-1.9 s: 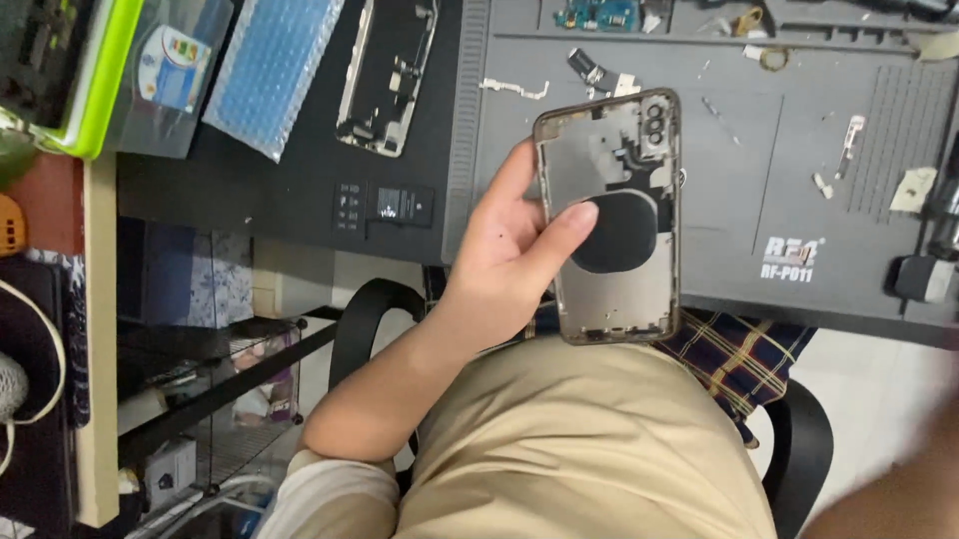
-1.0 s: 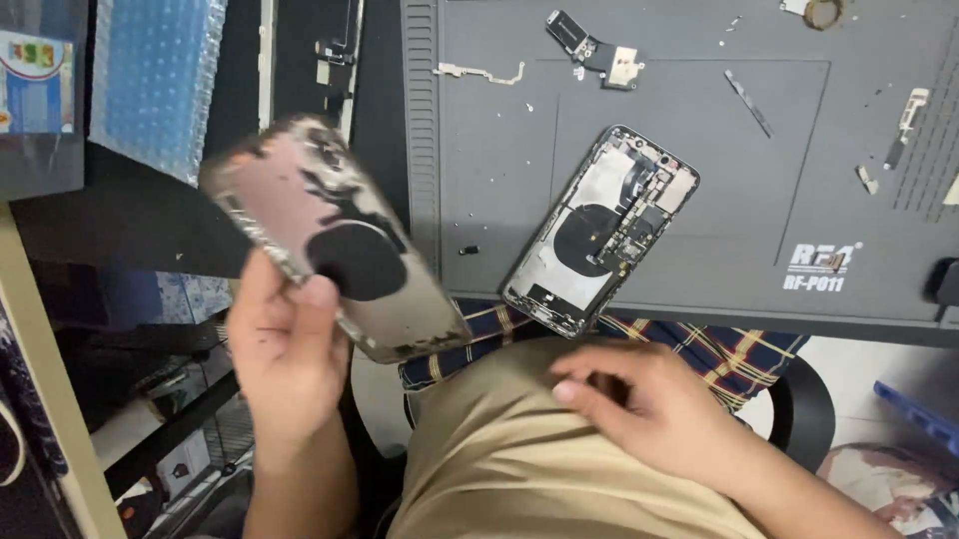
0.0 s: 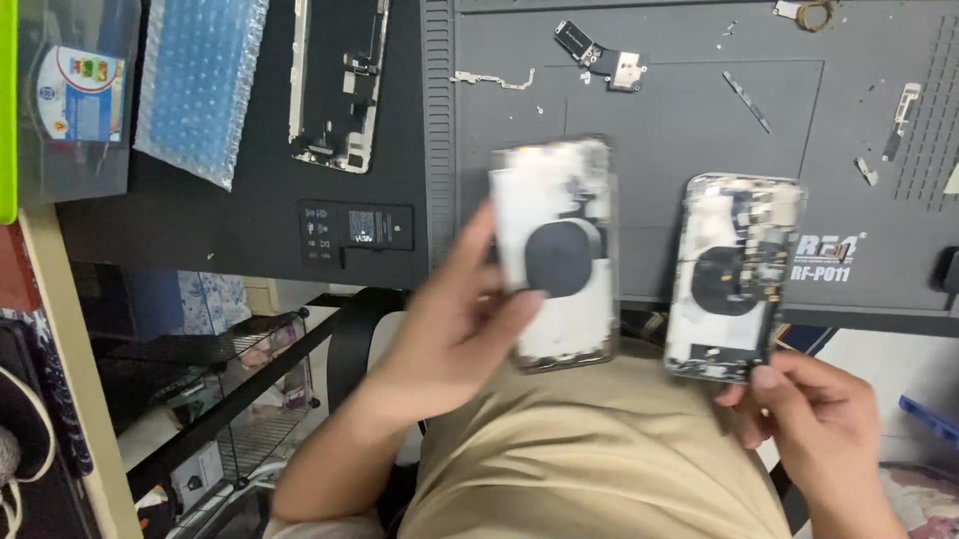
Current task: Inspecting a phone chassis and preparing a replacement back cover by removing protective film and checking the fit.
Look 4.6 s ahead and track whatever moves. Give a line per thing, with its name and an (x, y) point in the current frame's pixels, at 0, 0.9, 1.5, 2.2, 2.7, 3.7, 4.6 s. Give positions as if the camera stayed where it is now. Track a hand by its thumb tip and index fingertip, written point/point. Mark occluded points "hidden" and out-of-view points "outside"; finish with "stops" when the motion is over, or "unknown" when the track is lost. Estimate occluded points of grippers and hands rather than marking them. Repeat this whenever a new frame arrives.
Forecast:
empty gold phone back cover: (556, 255) (640, 217) (616, 189) stops
phone chassis with logic board: (734, 279) (909, 297) (757, 333) (742, 367) (735, 375) (594, 366) (635, 366)
left hand: (535, 298)/(509, 194) (635, 277)/(624, 190) (632, 237)/(770, 301) (617, 273)/(718, 274) (599, 304)/(679, 270) (431, 311)/(624, 339) (468, 299)/(643, 322)
right hand: (756, 365)/(730, 396) (835, 409)/(805, 409) (742, 425)/(705, 420) (742, 463)/(730, 431) (723, 456)/(738, 421) outside outside

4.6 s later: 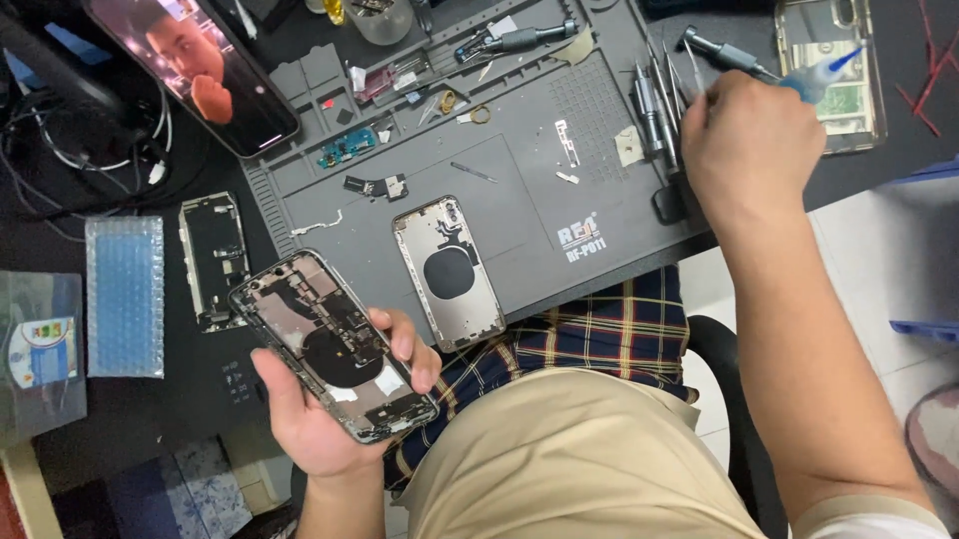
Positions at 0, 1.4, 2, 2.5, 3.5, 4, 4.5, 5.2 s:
phone chassis with logic board: (334, 347) (432, 354) (415, 351) (398, 354) (311, 349) (359, 380) (319, 366) (412, 337)
metal tweezers: (698, 82) (642, 352) (599, 350) (618, 340) (670, 241) (630, 298) (743, 80) (664, 154)
left hand: (257, 359)/(384, 329) (324, 358)/(417, 306) (318, 352)/(434, 318) (282, 361)/(462, 305) (232, 357)/(349, 276) (238, 396)/(456, 321) (230, 376)/(399, 304) (334, 343)/(472, 285)
right hand: (703, 100)/(723, 114) (659, 338)/(673, 336) (664, 387)/(626, 327) (656, 351)/(645, 312) (689, 248)/(685, 223) (660, 295)/(650, 271) (757, 114)/(758, 112) (519, 281)/(508, 276)

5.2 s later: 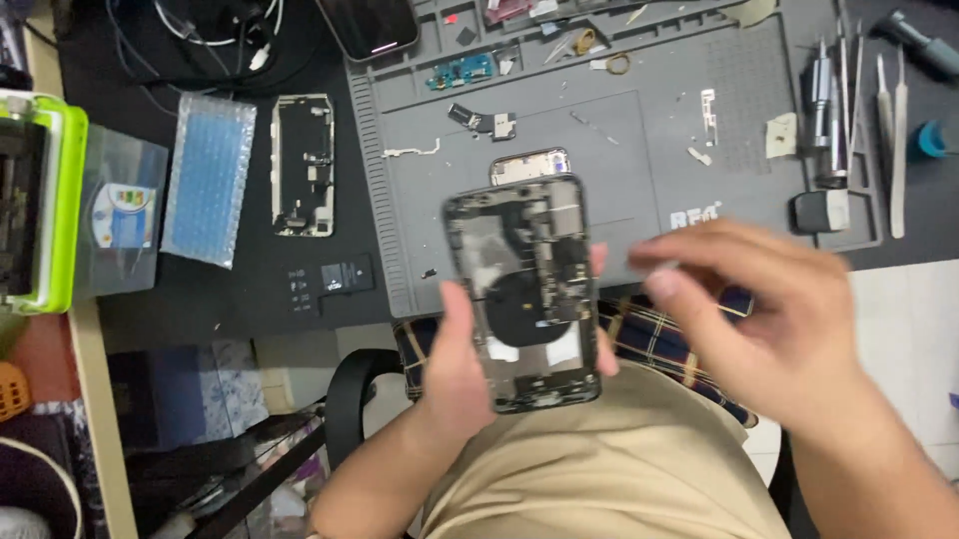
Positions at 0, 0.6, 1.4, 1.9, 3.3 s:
phone chassis with logic board: (523, 293) (534, 303) (334, 284) (303, 266) (538, 309)
small SIM card tray: hidden (589, 305) (637, 143) (662, 56) (662, 56)
left hand: (444, 280)/(596, 254) (466, 295)/(585, 267) (251, 297)/(328, 203) (232, 283)/(328, 214) (478, 298)/(535, 281)
right hand: (660, 262)/(644, 253) (601, 292)/(598, 311) (714, 59)/(721, 66) (601, 164)/(606, 182) (558, 319)/(556, 324)

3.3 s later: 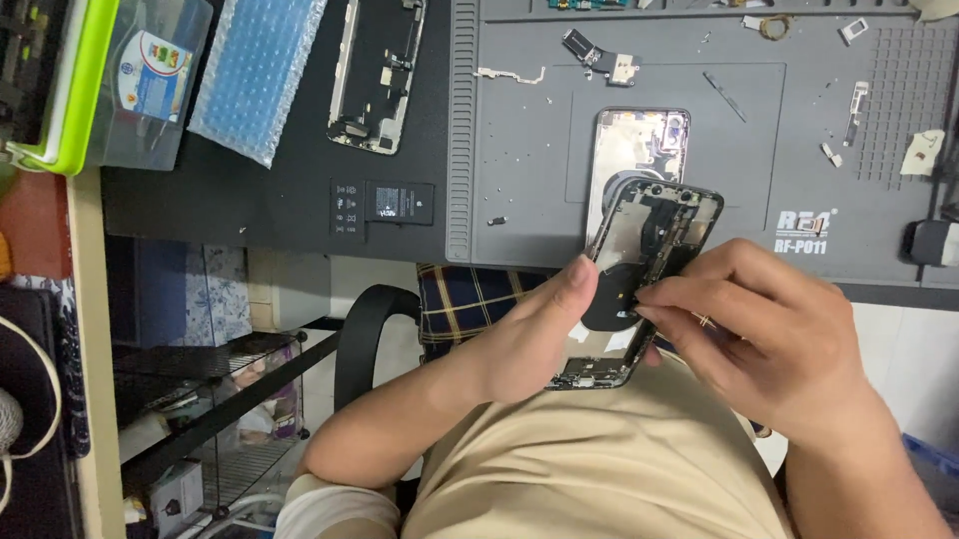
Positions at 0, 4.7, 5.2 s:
phone chassis with logic board: (629, 284) (233, 208) outside
left hand: (585, 259)/(615, 253) (278, 285)/(375, 229) outside
right hand: (652, 299)/(653, 305) (802, 393)/(813, 424) (761, 461)/(781, 442)

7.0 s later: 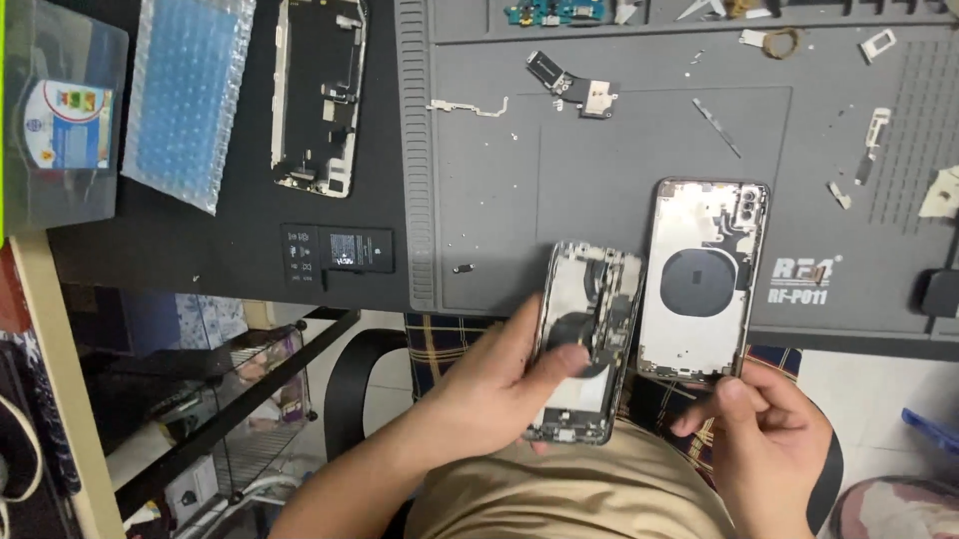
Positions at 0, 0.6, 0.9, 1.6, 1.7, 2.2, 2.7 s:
phone chassis with logic board: (584, 341) (585, 258) stops
left hand: (579, 351)/(585, 319) (563, 266)/(529, 182) (546, 284)/(549, 217) (497, 330)/(465, 322) (498, 315)/(466, 293) (538, 284)/(520, 237) (492, 307)/(474, 278)
right hand: (727, 376)/(715, 367) (727, 370)/(706, 378) (711, 379)/(684, 388) (683, 387)/(696, 368) (687, 371)/(719, 351) (693, 323)/(717, 299) (620, 404)/(589, 352)

